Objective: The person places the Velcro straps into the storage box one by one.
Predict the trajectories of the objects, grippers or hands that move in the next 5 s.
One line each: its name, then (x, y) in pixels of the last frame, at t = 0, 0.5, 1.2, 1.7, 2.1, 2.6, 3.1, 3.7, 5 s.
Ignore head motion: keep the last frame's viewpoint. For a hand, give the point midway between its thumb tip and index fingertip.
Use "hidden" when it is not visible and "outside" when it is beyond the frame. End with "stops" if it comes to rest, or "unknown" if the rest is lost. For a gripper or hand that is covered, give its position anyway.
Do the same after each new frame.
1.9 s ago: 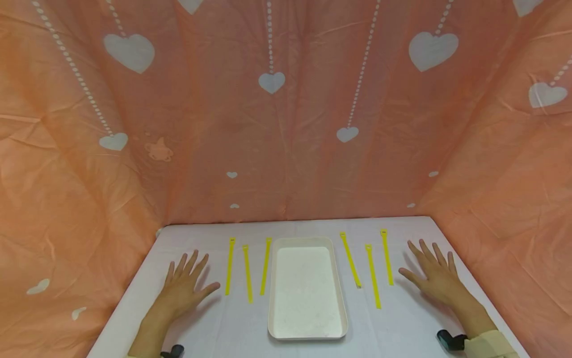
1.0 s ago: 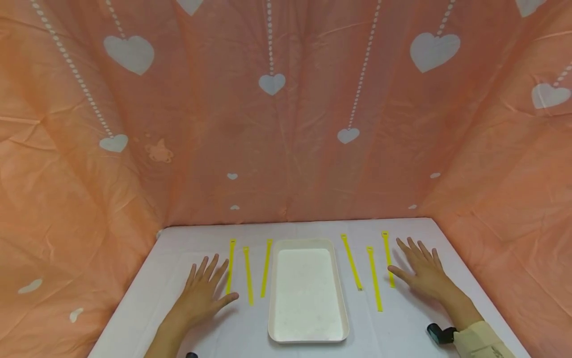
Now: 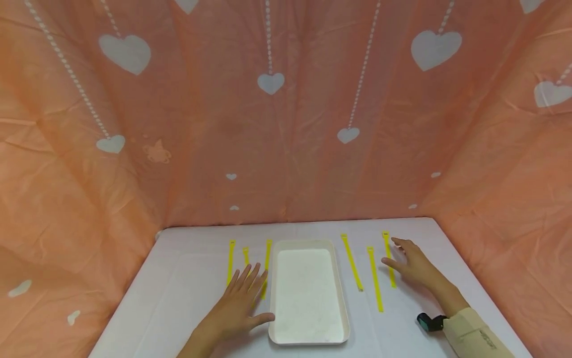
yellow Velcro strap: (390, 260) (390, 260) (390, 260) (390, 260) (391, 259) (392, 259) (393, 255) (382, 247) (324, 273)
left hand: (267, 294) (280, 307) stops
right hand: (384, 251) (387, 249) (387, 247) (385, 247) (386, 248) (386, 249) (389, 242) (377, 230) (320, 255)

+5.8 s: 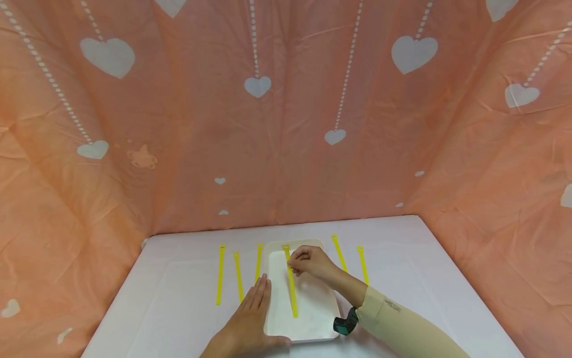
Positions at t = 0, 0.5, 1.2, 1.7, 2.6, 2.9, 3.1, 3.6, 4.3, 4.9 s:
yellow Velcro strap: (291, 281) (284, 282) (277, 286) stops
right hand: (285, 263) (280, 265) (274, 271) (274, 272) (274, 273) (275, 272) (275, 271) (289, 259) (327, 254) (360, 256)

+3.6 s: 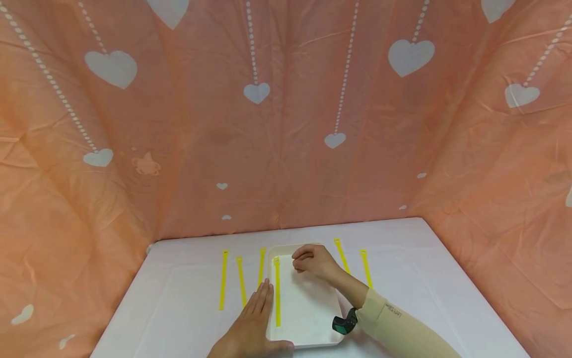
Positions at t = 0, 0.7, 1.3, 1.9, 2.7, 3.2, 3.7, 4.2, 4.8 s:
right hand: (291, 263) (329, 257) (363, 260) (370, 267) stops

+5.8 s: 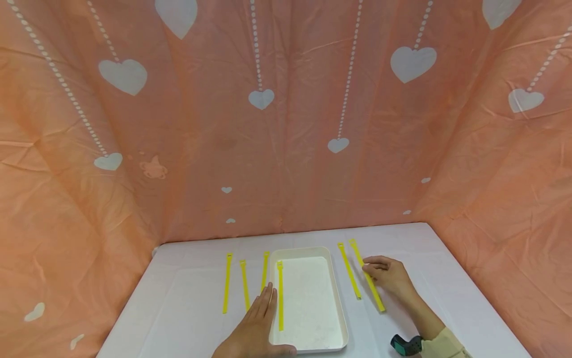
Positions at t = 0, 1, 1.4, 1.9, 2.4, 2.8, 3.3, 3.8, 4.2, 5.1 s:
yellow Velcro strap: (367, 274) (344, 275) (330, 276) (312, 281) (302, 286) (297, 287) (293, 291) stops
right hand: (360, 265) (338, 266) (324, 267) (308, 272) (297, 276) (293, 278) (288, 281) (286, 284) stops

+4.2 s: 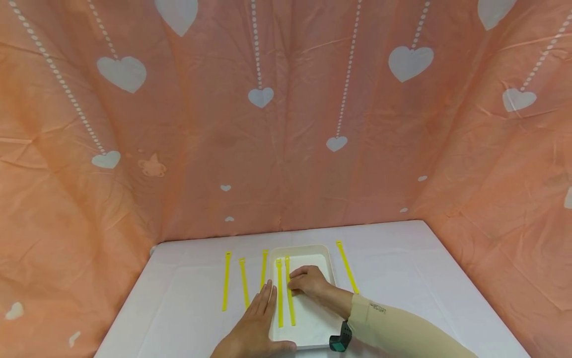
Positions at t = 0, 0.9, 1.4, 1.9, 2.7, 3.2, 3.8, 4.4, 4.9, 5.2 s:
right hand: (284, 283) (285, 285) (286, 286) (287, 286) (313, 265) (334, 255) (344, 257) (342, 262) stops

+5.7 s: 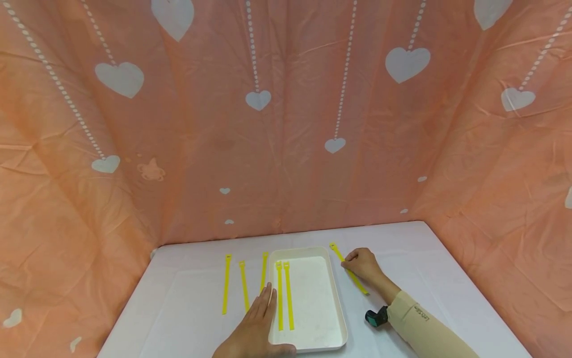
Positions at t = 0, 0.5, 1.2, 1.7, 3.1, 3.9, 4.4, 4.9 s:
yellow Velcro strap: (349, 270) (349, 268) (354, 266) (354, 264) (331, 263) (309, 283) (301, 287) (297, 290)
right hand: (341, 265) (343, 265) (347, 260) (349, 256) (327, 257) (305, 276) (297, 280) (294, 282)

